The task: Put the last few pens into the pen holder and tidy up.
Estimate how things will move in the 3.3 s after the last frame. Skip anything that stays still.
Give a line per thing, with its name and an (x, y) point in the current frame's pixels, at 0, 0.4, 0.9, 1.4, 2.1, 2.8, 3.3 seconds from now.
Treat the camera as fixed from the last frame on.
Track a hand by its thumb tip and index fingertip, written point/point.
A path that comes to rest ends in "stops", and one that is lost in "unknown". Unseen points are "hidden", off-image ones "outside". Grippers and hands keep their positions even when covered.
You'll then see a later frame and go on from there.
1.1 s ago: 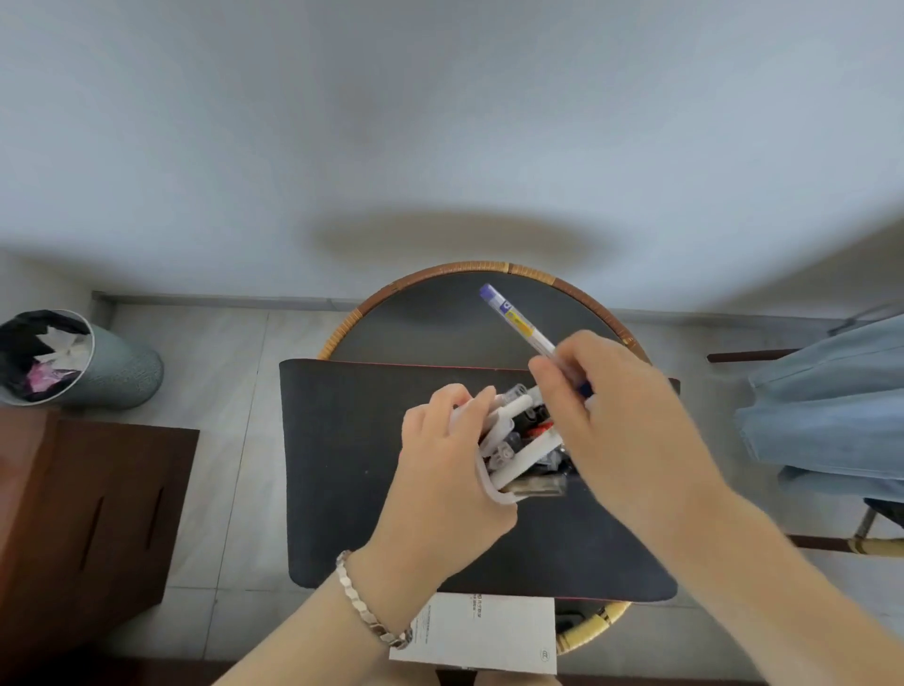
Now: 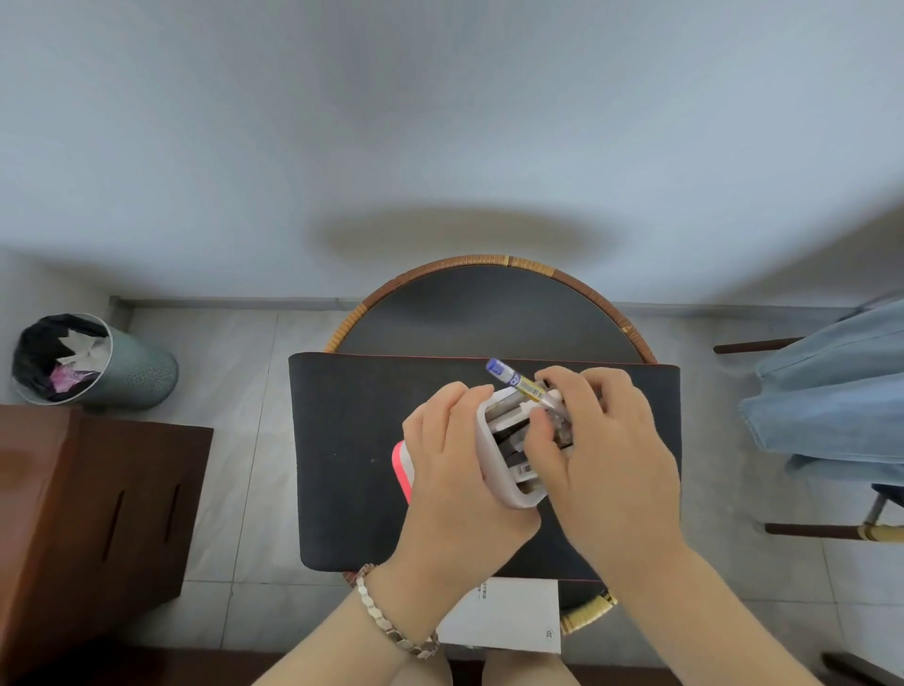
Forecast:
white pen holder full of pens: (497, 450) (489, 443) (491, 433) (496, 440) (496, 414) (432, 397) (379, 303)
blue-capped pen with yellow label: (537, 393) (600, 413) (604, 369) (551, 458) (500, 423) (400, 405) (351, 304)
left hand: (553, 479)/(496, 389) (527, 484)/(470, 398) (524, 470)/(472, 380) (541, 474)/(500, 383) (542, 457)/(493, 369) (441, 440)/(426, 372) (394, 331)/(378, 287)
right hand: (532, 400)/(540, 378) (537, 436)/(538, 414) (593, 414)/(584, 405) (523, 439)/(515, 425) (488, 422)/(502, 316) (463, 436)/(468, 353) (499, 413)/(486, 397)

